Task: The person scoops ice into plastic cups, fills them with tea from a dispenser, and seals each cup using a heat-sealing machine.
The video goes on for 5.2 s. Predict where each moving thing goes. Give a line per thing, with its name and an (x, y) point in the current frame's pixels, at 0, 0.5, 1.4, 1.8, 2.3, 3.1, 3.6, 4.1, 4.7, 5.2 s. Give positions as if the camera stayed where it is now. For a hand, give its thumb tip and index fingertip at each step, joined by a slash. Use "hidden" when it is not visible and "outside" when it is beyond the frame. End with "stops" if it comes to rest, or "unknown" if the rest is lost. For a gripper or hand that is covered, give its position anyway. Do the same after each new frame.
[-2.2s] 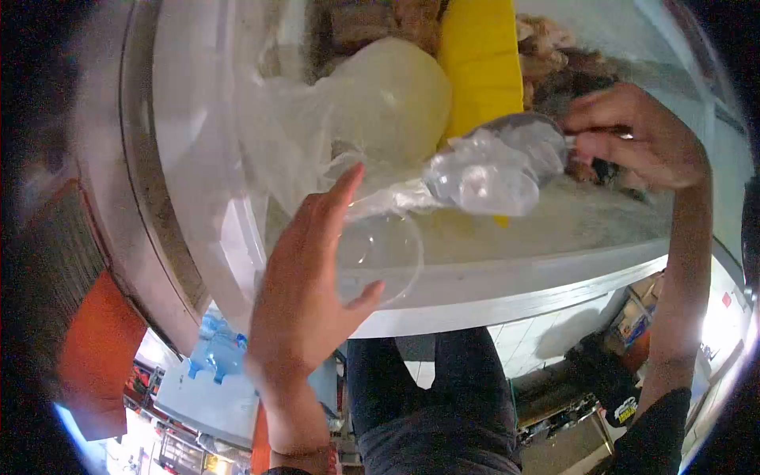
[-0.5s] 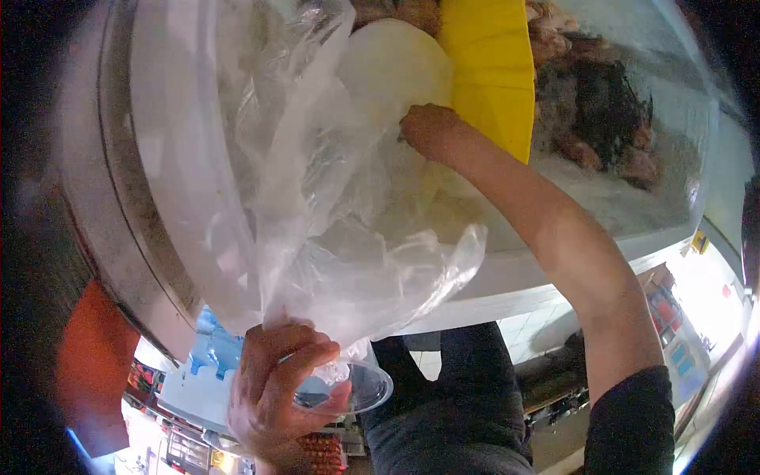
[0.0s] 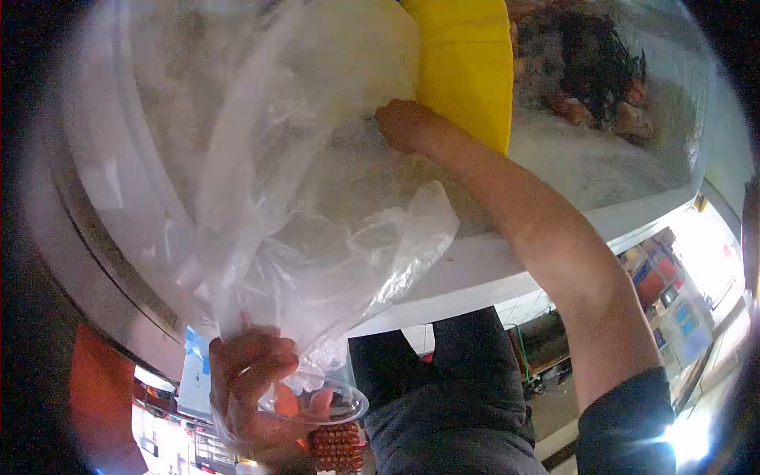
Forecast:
clear plastic cup: (315, 389) (278, 379) (282, 372) (270, 380) (256, 386) (311, 404) (263, 371) (249, 381) (272, 277) (303, 385)
metal ice scoop: (370, 123) (325, 137) (363, 127) (343, 135) (311, 145) (335, 143) (349, 142) (287, 194) (312, 272) (357, 135)
clear plastic bag of ice: (321, 184) (273, 178) (277, 190) (248, 204) (236, 205) (250, 230) (239, 238) (225, 248) (187, 124) (226, 223)
left hand: (339, 374)/(295, 347) (268, 361)/(242, 342) (293, 365)/(250, 343) (279, 372)/(240, 357) (252, 379)/(220, 368) (273, 422)/(240, 397) (278, 378)/(239, 353) (233, 372)/(214, 344) (297, 287)/(196, 205) (303, 378)/(279, 354)
right hand: (395, 136)/(393, 126) (343, 132)/(344, 130) (392, 127)/(392, 122) (369, 146)/(370, 141) (327, 143)/(328, 140) (404, 89)/(408, 86) (359, 134)/(369, 133) (319, 182)/(339, 182) (490, 428)/(532, 323) (379, 119)/(381, 109)

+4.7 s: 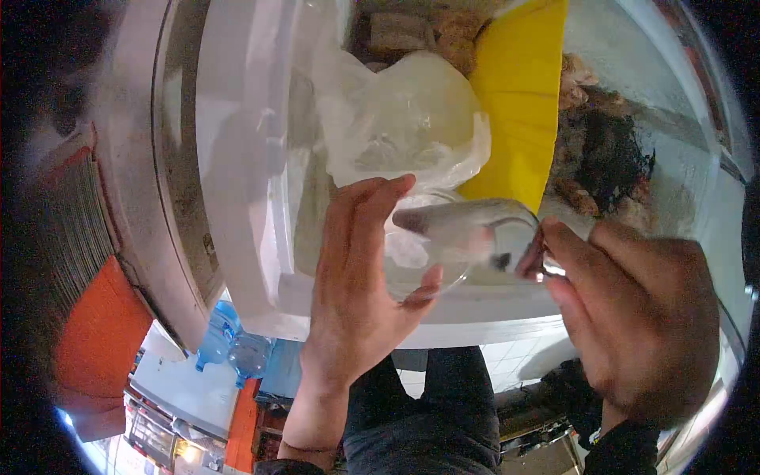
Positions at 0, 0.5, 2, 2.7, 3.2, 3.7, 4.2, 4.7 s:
clear plastic cup: (424, 243) (374, 356) (355, 364) (342, 375) (357, 362) (344, 372) (381, 356) (367, 359)
metal ice scoop: (477, 235) (435, 183) hidden (433, 199) (426, 183) (420, 166) (430, 166) (439, 166)
clear plastic bag of ice: (404, 125) (383, 200) (396, 235) (381, 245) (381, 235) (352, 243) (399, 243) (380, 251)
left hand: (417, 263)/(412, 176) (364, 355)/(375, 318) (368, 385)/(343, 333) (342, 395)/(313, 343) (355, 367)/(332, 344) (330, 374)/(314, 343) (383, 375)/(367, 333) (375, 380)/(351, 336)
right hand: (566, 311)/(576, 261) (457, 176)/(457, 169) (431, 183)/(431, 177) (440, 206)/(433, 201) (431, 189)/(431, 188) (438, 177)/(440, 173) (493, 151)/(495, 147) (451, 167)/(461, 160)

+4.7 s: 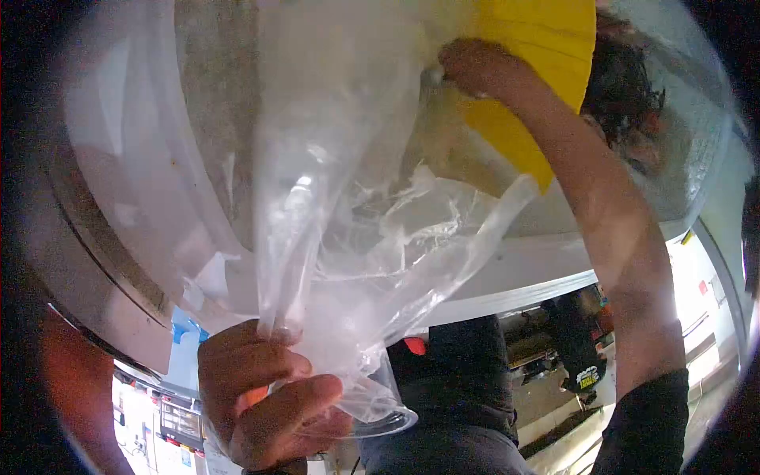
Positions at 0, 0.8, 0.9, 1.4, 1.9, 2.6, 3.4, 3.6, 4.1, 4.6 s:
clear plastic cup: (356, 398) (261, 398) (272, 397) (457, 224) (523, 202) (556, 224) hidden hidden outside outside
metal ice scoop: (430, 76) (377, 95) (411, 87) (642, 198) (680, 226) (661, 250) hidden hidden hidden hidden
clear plastic bag of ice: (362, 190) (267, 140) (261, 135) (390, 29) (390, 29) (390, 29) (390, 29) (390, 29) hidden hidden
left hand: (374, 414)/(323, 377) (216, 353)/(185, 324) (232, 362)/(199, 330) (459, 249)/(448, 93) (522, 250)/(543, 10) (569, 263)/outside unknown
right hand: (446, 76)/(458, 68) (439, 88)/(465, 97) (475, 81)/(499, 102) (719, 241)/(706, 213) (725, 316)/(736, 262) (715, 320)/(714, 275) unknown

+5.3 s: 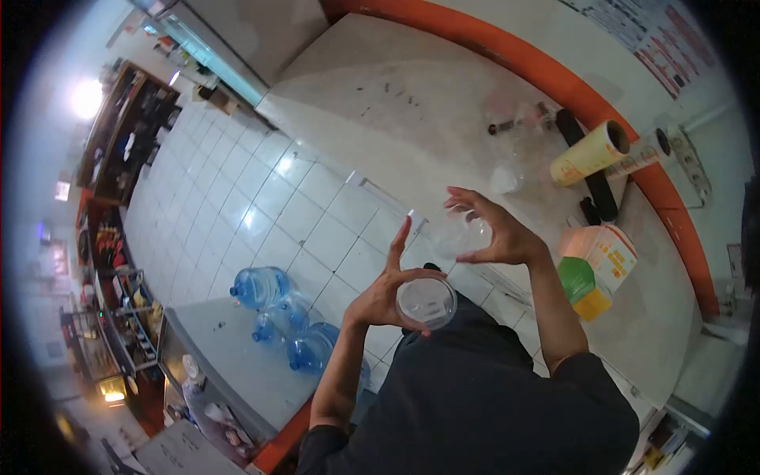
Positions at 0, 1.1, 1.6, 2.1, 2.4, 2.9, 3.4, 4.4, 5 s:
clear plastic cup: (426, 303) hidden (134, 218) (116, 220) (109, 217) (96, 193) (93, 187) (105, 159) (101, 159)
clear plastic cup: (463, 234) hidden (126, 214) (110, 226) (105, 223) (92, 193) (90, 190) (105, 158) (101, 157)
clear plastic cup: (508, 176) hidden (203, 162) (138, 175) (141, 179) (128, 169) (120, 163) (117, 153) (114, 154)

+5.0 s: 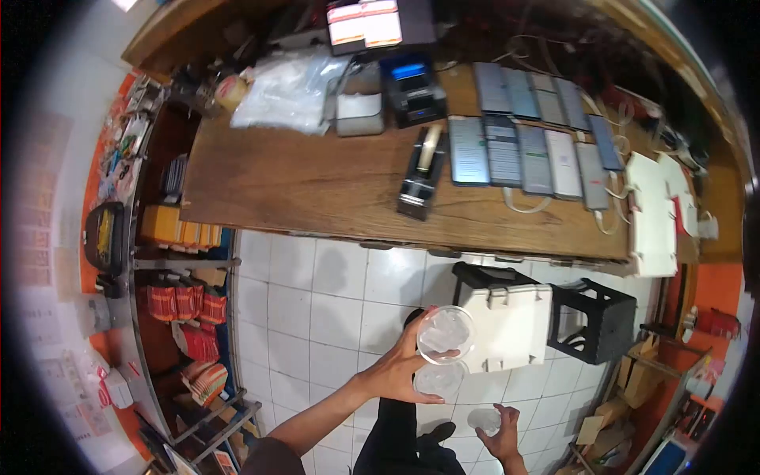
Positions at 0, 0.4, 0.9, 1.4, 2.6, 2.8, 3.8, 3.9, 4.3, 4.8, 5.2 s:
clear plastic cup: (439, 378) outside outside outside (644, 471) hidden hidden hidden hidden hidden hidden
clear plastic cup: (445, 334) outside hidden hidden (658, 468) stops
clear plastic cup: (484, 422) outside outside outside hidden hidden hidden hidden hidden hidden hidden
left hand: (442, 398)/(460, 353) outside outside outside outside/(648, 466) unknown
right hand: (477, 428)/(498, 402) outside outside unknown

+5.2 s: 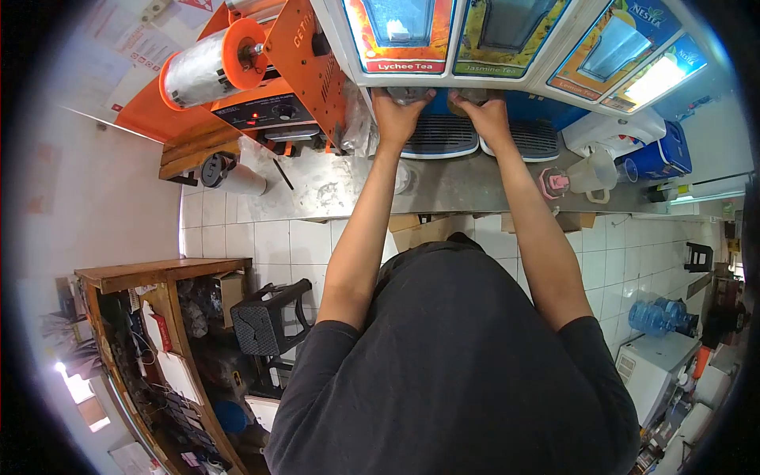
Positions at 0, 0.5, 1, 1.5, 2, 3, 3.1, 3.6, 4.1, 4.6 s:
clear plastic cup: (470, 97) (472, 97) (472, 98) (473, 98) (474, 97) (469, 98) (468, 98) (475, 164) (468, 177) (468, 177)
left hand: (433, 89)/(399, 68) (431, 93)/(407, 74) (432, 93)/(407, 73) (431, 94)/(407, 74) (432, 92)/(408, 73) (435, 92)/(413, 73) (435, 92)/(415, 73) (435, 93)/(416, 74) (434, 94)/(411, 73) (431, 96)/(410, 78)
right hand: (451, 94)/(472, 77) (452, 93)/(467, 80) (449, 96)/(465, 85) (452, 95)/(465, 84) (452, 97)/(461, 87) (451, 102)/(475, 80) (451, 102)/(474, 80) (462, 173)/(485, 146) (463, 188)/(495, 155) (379, 184)/(403, 152)

